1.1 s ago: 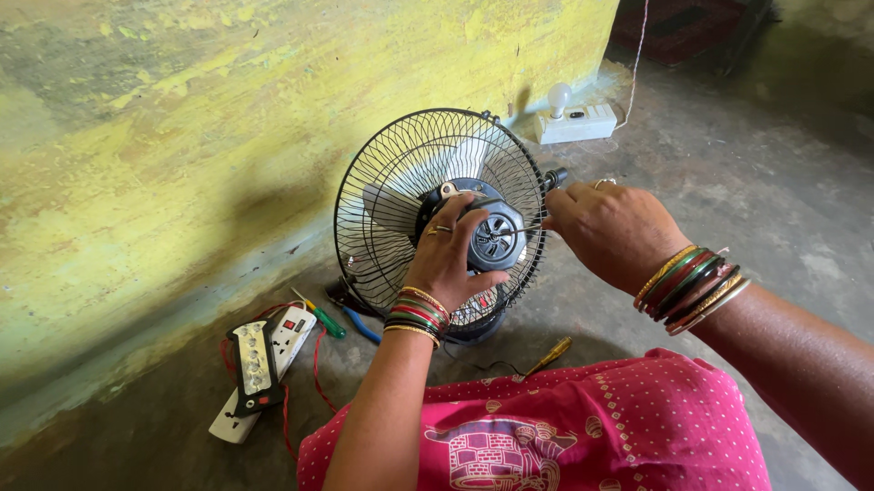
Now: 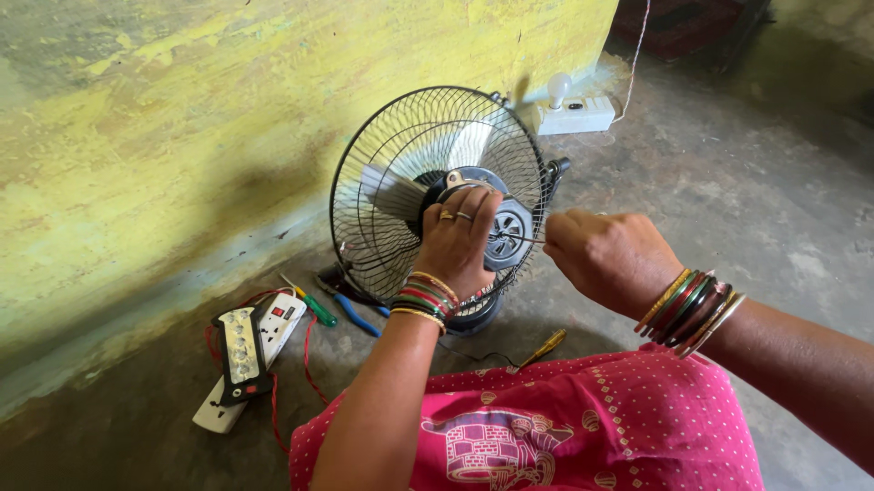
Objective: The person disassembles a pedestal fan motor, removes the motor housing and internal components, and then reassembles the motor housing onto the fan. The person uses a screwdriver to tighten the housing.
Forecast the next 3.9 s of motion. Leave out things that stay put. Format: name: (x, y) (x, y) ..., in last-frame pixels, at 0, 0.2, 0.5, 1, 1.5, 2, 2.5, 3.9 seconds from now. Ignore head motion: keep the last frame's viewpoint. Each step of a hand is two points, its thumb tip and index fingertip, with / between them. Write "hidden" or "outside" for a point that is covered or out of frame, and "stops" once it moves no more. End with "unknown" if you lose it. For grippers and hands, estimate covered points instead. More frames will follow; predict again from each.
black wire-cage fan: (440, 207) (439, 205) (442, 211) (442, 209) (444, 202) (454, 195) (459, 195) (464, 182)
thin metal-shaft screwdriver: (541, 241) (544, 241) (542, 248) (531, 246) (581, 217) (509, 219) (507, 228) (565, 304)
right hand: (549, 248)/(563, 240) (552, 239)/(565, 231) (556, 264)/(564, 255) (568, 256)/(544, 244) (594, 231)/(587, 223) (510, 245)/(518, 231) (511, 247)/(522, 232) (568, 314)/(568, 307)

